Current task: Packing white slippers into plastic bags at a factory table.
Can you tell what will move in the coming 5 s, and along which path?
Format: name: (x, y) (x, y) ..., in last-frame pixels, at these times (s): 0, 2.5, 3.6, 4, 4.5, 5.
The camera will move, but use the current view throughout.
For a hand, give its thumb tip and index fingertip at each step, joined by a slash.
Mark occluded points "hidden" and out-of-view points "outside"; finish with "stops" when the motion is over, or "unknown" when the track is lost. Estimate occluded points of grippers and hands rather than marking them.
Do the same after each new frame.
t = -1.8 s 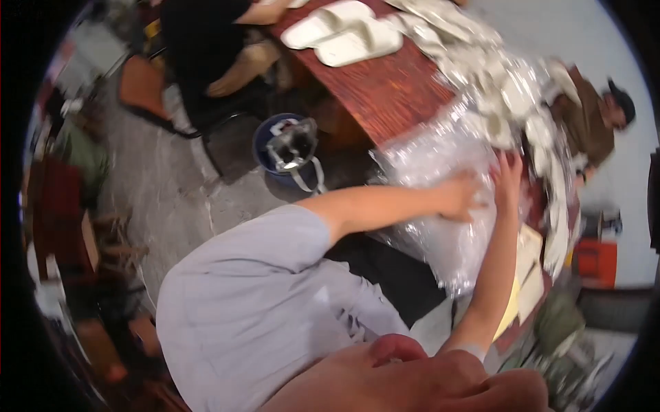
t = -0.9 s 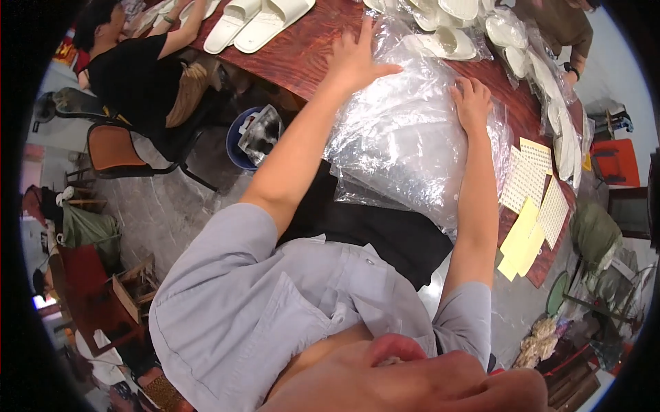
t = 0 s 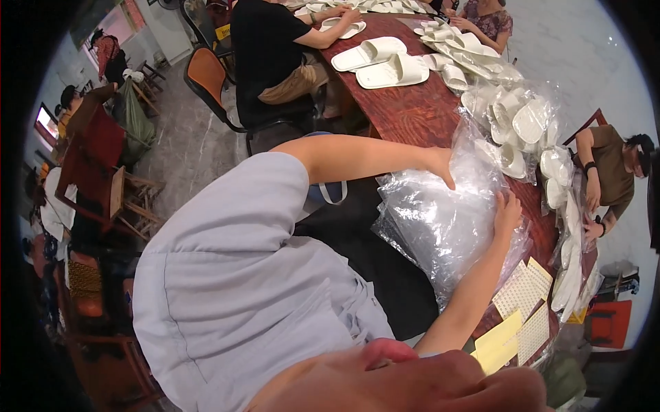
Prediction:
stack of clear plastic bags: (449, 211) (333, 38) (321, 40) (318, 44) (344, 39) (344, 39)
pair of white slippers: (528, 118) (528, 118) (528, 118) (528, 118) (535, 142) (471, 254)
clear plastic bag: (531, 113) (531, 113) (531, 113) (531, 113) (535, 140) (490, 236)
left hand: (456, 196)/(469, 175) (315, 37)/(309, 41) (307, 53)/(313, 54) (296, 63)/(302, 71) (382, 134)/(387, 130) (443, 182)/(480, 171)

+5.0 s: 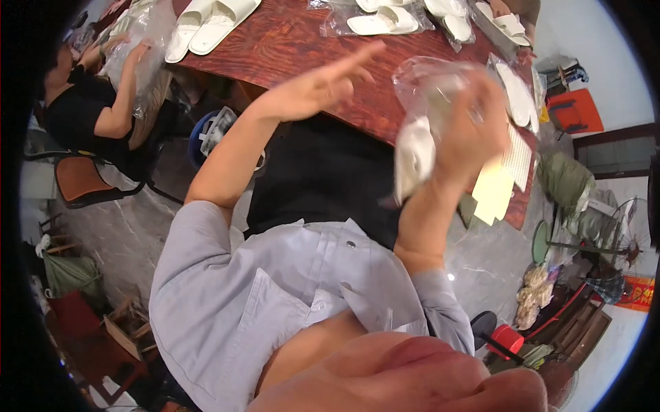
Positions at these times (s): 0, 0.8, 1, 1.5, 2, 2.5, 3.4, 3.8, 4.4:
pair of white slippers: (425, 139) (362, 70) (360, 75) (358, 92) (359, 87) (413, 97) (458, 114) (502, 137) (482, 116)
clear plastic bag: (433, 113) (380, 68) (383, 78) (387, 97) (393, 92) (378, 95) (370, 96) (386, 99) (358, 89)
left hand: (346, 89)/(374, 49) (314, 60)/(315, 44) (311, 68)/(316, 57) (312, 81)/(317, 67) (312, 84)/(316, 71) (310, 90)/(312, 79) (405, 102)/(412, 77) (402, 103)/(409, 77) (394, 88)/(397, 66)
right hand: (455, 81)/(467, 73) (420, 100)/(430, 92) (438, 97)/(433, 100) (450, 116)/(427, 117) (358, 99)/(360, 93) (414, 112)/(418, 110) (452, 126)/(454, 117) (496, 145)/(501, 136) (471, 146)/(478, 127)

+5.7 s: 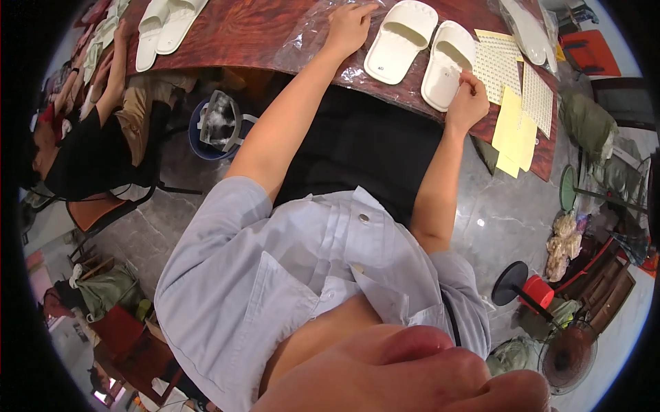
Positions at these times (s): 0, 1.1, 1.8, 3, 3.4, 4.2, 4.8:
pair of white slippers: (423, 54) (424, 53) (428, 49) stops
left hand: (371, 17)/(377, 7) (338, 0)/outside (430, 63)/(442, 54) (427, 69)/(444, 62) (442, 60)/(443, 50) stops
right hand: (467, 84)/(464, 76) (457, 80)/(457, 74) (452, 75)/(452, 72) (448, 71)/(455, 71) (451, 70)/(457, 72) (445, 70)/(451, 70) (445, 70)/(452, 69)

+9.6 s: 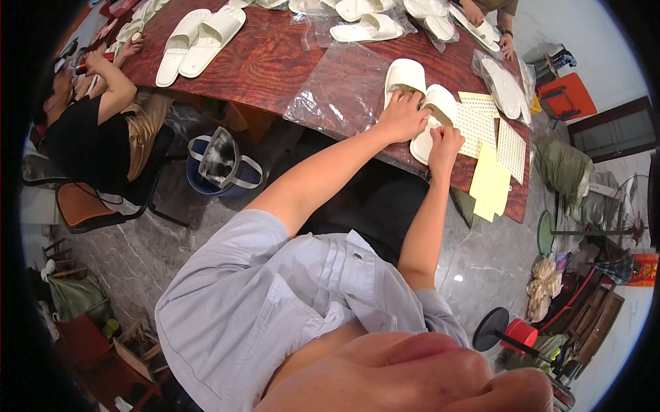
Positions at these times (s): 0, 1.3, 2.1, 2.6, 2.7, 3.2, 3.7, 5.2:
pair of white slippers: (421, 107) (421, 109) (356, 51) (229, 34) (219, 41) stops
clear plastic bag: (340, 93) (340, 93) (398, 119) (381, 105) (384, 106) (372, 109) (352, 106) (328, 120)
pair of white slippers: (366, 19) (366, 19) (366, 19) (366, 19) (366, 19) (366, 19) (363, 19) (393, 107)
clear plastic bag: (356, 23) (356, 23) (356, 23) (356, 23) (356, 23) (356, 23) (352, 22) (378, 109)
left hand: (427, 121)/(429, 113) (428, 122)/(431, 106) (374, 61)/(364, 50) (240, 18)/(231, 15) (277, 12)/(271, 9) (409, 143)/(415, 119) (410, 149)/(414, 125) (403, 135)/(407, 116)
right hand: (433, 133)/(438, 133) (439, 144)/(446, 142) (450, 145)/(450, 140) (452, 149)/(453, 143) (453, 150)/(455, 143) (448, 145)/(453, 136) (370, 37)/(409, 22) (417, 71)/(399, 53)

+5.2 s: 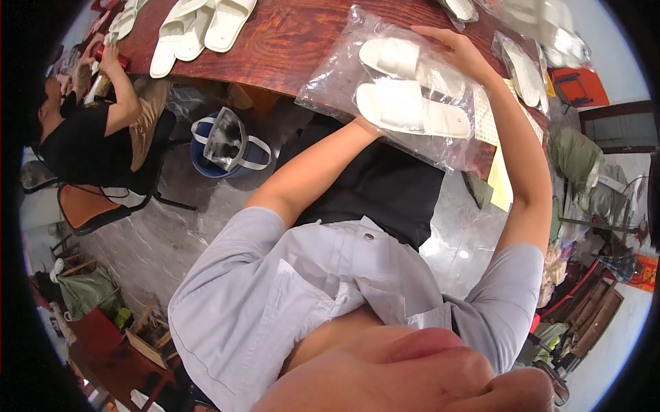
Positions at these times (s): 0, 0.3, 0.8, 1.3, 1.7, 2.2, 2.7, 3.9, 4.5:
pair of white slippers: (412, 89) (408, 89) (407, 89) (403, 78) (400, 83) (395, 91) (390, 88) (431, 118) (451, 130)
clear plastic bag: (397, 91) (392, 90) (395, 87) (397, 84) (402, 90) (384, 88) (386, 85) (389, 83) (374, 84)
left hand: (420, 116)/(424, 96) (425, 113)/(421, 99) (424, 115)/(426, 94) (406, 169)/(413, 133) (407, 40)/(426, 28) (369, 77)/(373, 49) (366, 74)/(366, 46) (390, 82)/(404, 61) (404, 107)/(409, 80)
right hand: (436, 50)/(417, 30) (483, 72)/(483, 67) (420, 105)/(415, 95) (415, 91)/(410, 76) (407, 98)/(406, 92) (408, 103)/(403, 98) (384, 91)/(376, 80) (427, 124)/(427, 124) (451, 132)/(445, 122)

